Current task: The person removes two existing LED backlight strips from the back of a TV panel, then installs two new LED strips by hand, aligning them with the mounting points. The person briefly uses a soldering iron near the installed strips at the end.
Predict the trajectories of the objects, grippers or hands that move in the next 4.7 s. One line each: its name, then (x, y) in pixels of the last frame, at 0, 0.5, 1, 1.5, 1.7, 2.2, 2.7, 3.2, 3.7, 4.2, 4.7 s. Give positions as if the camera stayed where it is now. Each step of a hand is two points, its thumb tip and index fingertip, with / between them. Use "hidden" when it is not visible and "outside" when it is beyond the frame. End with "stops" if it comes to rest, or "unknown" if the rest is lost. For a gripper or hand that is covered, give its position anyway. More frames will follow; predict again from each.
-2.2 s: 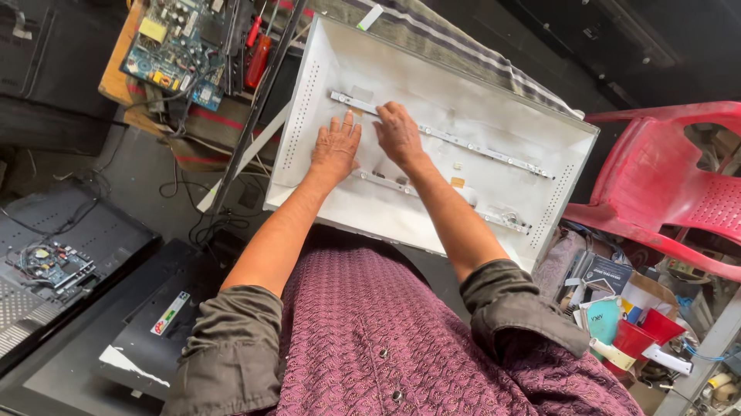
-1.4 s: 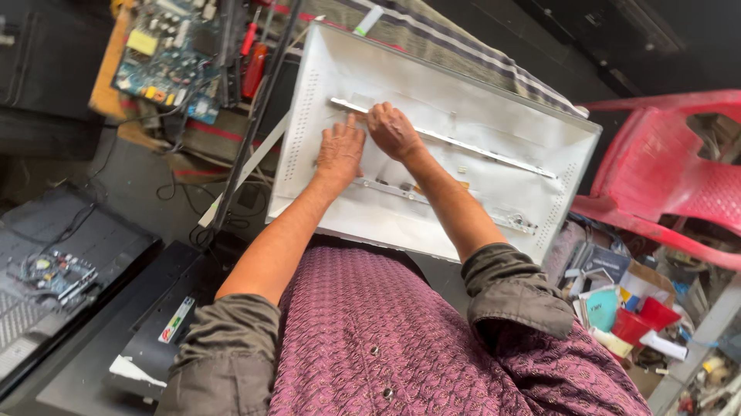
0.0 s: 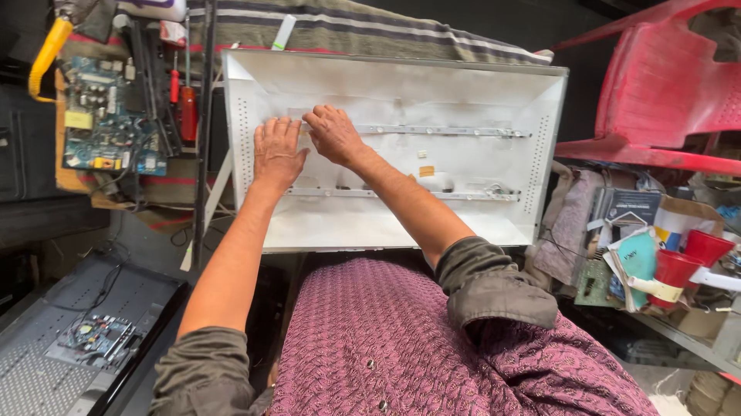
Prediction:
LED backlight strip: (399, 129) (401, 127) (406, 127) (404, 122) (399, 122) (410, 116) stops
LED backlight strip: (376, 193) (376, 193) (376, 193) (376, 193) (376, 193) (376, 193) (376, 193) (404, 192) (398, 194) (395, 198) (394, 199)
left hand: (311, 149)/(300, 116) (376, 138)/(372, 116) (416, 124)/(416, 114) (423, 116)/(424, 110) (431, 123)/(423, 114) (432, 120)/(439, 109) (340, 188)/(332, 173) (309, 207)/(305, 198) (301, 215)/(299, 202) (383, 219)/(377, 206) (408, 219)/(397, 206)
right hand: (303, 129)/(293, 113) (415, 116)/(418, 115) (420, 118)/(427, 108) (487, 88)/(489, 85) (551, 108)/(549, 103) (554, 133)/(559, 127) (447, 189)/(449, 185) (323, 198)/(332, 194) (362, 189)/(366, 186) (427, 208)/(434, 203) (418, 207)/(424, 204)

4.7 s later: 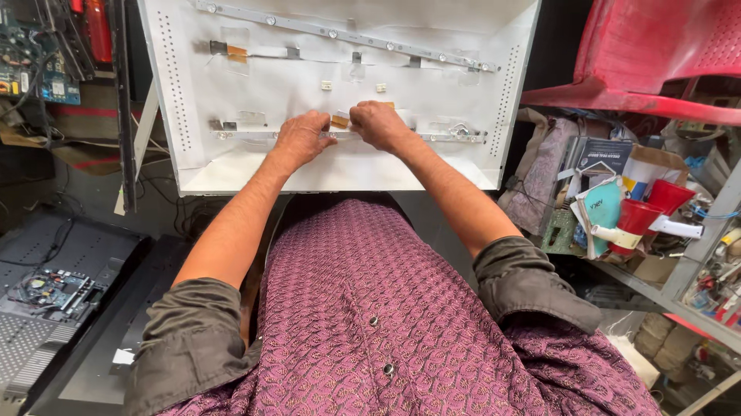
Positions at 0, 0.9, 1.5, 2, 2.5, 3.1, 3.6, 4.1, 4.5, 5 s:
LED backlight strip: (345, 136) (349, 136) (351, 135) (361, 133) (341, 132) (351, 98) (367, 80) (382, 70) stops
left hand: (339, 141)/(327, 128) (342, 142)/(339, 128) (336, 140)/(337, 127) (382, 143)/(379, 123) (447, 138)/(453, 126) (456, 109)/(449, 110) (461, 94)/(465, 89) (273, 158)/(265, 146) (167, 289)/(165, 286) (176, 331)/(173, 331)
right hand: (345, 126)/(351, 121) (345, 130)/(347, 153) (339, 128)/(339, 148) (434, 133)/(427, 146) (482, 126)/(471, 136) (494, 126)/(486, 137) (495, 121)/(491, 135) (449, 145)/(449, 154) (343, 231)/(349, 241) (264, 249)/(278, 246)

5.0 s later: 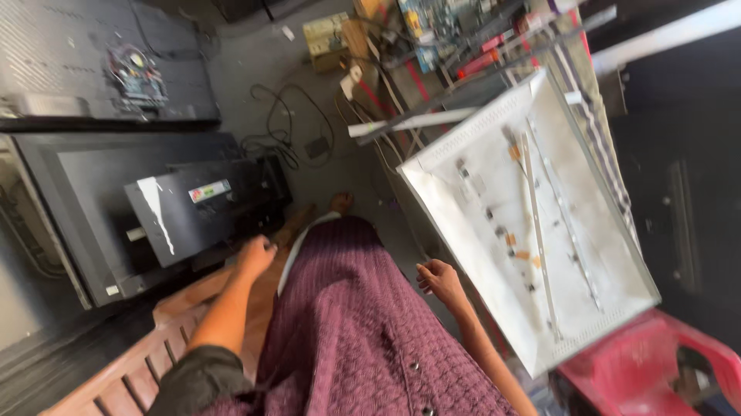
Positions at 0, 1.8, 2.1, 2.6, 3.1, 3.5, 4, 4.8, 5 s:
yellow power plug with cord: hidden (358, 136) (356, 137) (336, 164) (327, 143) (337, 129) (353, 110) (367, 96) (370, 93)
right hand: (417, 262)/(418, 268) (354, 135)/(354, 133) (352, 138)/(354, 131) (331, 167)/(332, 162) (336, 162)/(343, 153) (337, 185)/(339, 182) (343, 194)/(344, 192) (429, 128)/(428, 125) (466, 49)/(473, 40)

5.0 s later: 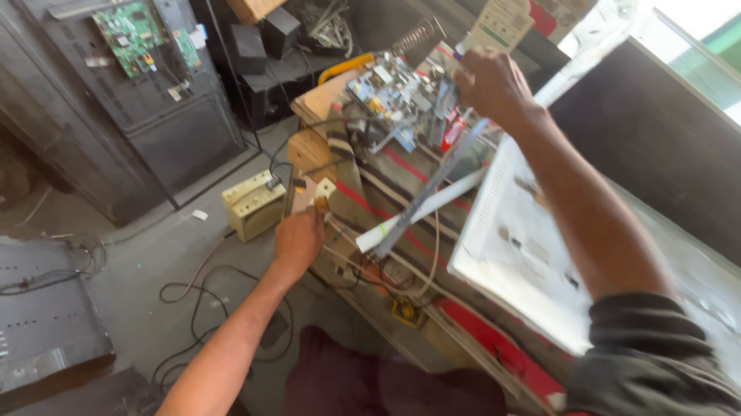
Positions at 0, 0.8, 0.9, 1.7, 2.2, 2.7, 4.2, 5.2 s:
bundle of LED strips: (463, 185) (463, 185) (463, 185) (463, 185) (463, 185) (463, 185) (463, 185) (447, 223)
yellow soldering iron: (351, 64) (358, 52) (361, 51) (378, 10) (422, 102) (414, 163) (433, 183) (433, 183)
coiled soldering iron stand: (417, 40) (412, 33) (413, 34) (432, 17) (429, 122) (410, 160) (440, 166) (440, 166)
left hand: (324, 211)/(315, 220) (339, 57)/(336, 39) (351, 61)/(349, 40) (363, 22)/(369, 14) (380, 123)/(367, 111) (395, 173)/(382, 169) (476, 258)/(470, 225) (443, 265)/(435, 244)
right hand: (452, 69)/(456, 57) (403, 19)/(433, 18) (405, 18)/(436, 18) outside (444, 94)/(427, 98) (422, 140)/(412, 149) (698, 400)/(683, 376) outside

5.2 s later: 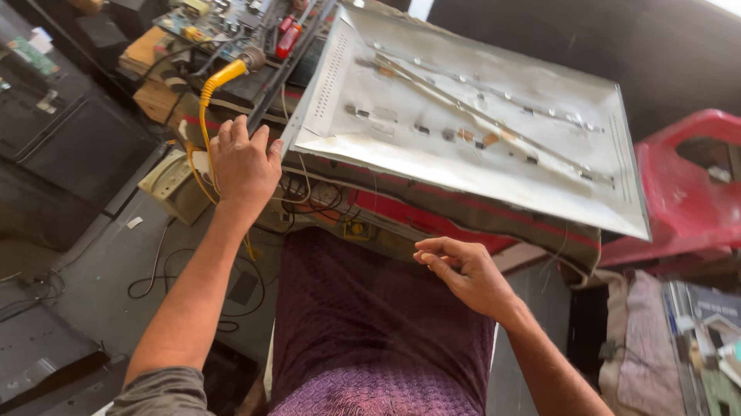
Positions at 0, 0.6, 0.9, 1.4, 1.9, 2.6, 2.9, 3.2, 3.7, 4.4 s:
bundle of LED strips: (296, 116) (300, 83) (296, 72) (310, 116) (448, 186) (444, 193) (447, 205) (454, 216) (464, 228) (460, 248)
green tape: hidden hidden hidden hidden (522, 106) (491, 135) (513, 141) (522, 156) (546, 175) (529, 208)
left hand: (279, 143)/(265, 128) (273, 141)/(267, 137) (257, 156)/(254, 149) (292, 241)/(289, 219) (366, 276)/(362, 253) (480, 144)/(499, 125) (504, 152)/(520, 124) (517, 169)/(531, 137) (535, 196)/(547, 160) (530, 222)/(545, 194)
right hand: (427, 258)/(418, 245) (456, 286)/(445, 275) (436, 285)/(424, 277) (424, 224)/(416, 206) (457, 192)/(445, 177) (516, 158)/(530, 141) (521, 152)/(530, 135) (532, 166)/(540, 162) (559, 180)/(571, 180) (593, 216)/(592, 206)

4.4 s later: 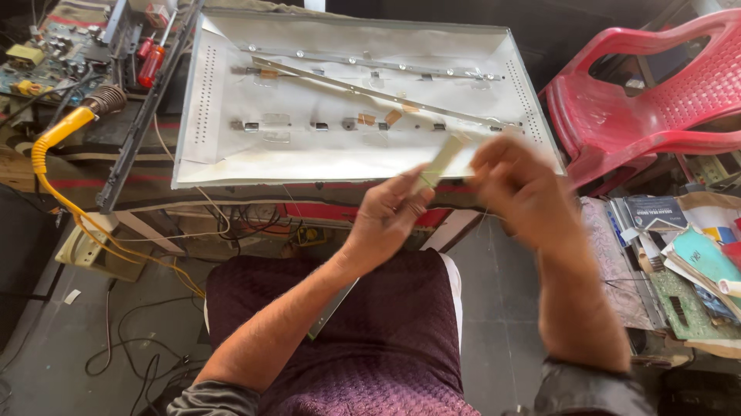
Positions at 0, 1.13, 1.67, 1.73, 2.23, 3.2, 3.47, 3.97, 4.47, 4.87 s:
bundle of LED strips: (382, 237) (299, 100) (312, 92) (311, 93) (328, 103) (287, 87) (225, 100) (43, 140) (14, 79) (57, 45)
green tape: (427, 181) hidden (374, 188) (369, 188) (376, 196) (373, 233) (379, 220) (228, 124) hidden hidden
left hand: (428, 197)/(435, 164) outside (281, 20)/(283, 30) (285, 19)/(287, 29) (302, 30)/(299, 40) (258, 8)/(269, 25) unknown
right hand: (484, 174)/(479, 165) (396, 221)/(384, 243) (395, 191)/(384, 185) (390, 195)/(383, 182) (386, 202)/(378, 183) (386, 240)/(386, 235) (397, 233)/(395, 224) (246, 128)/(248, 132) (157, 97)/(152, 92) (109, 100)/(90, 76)

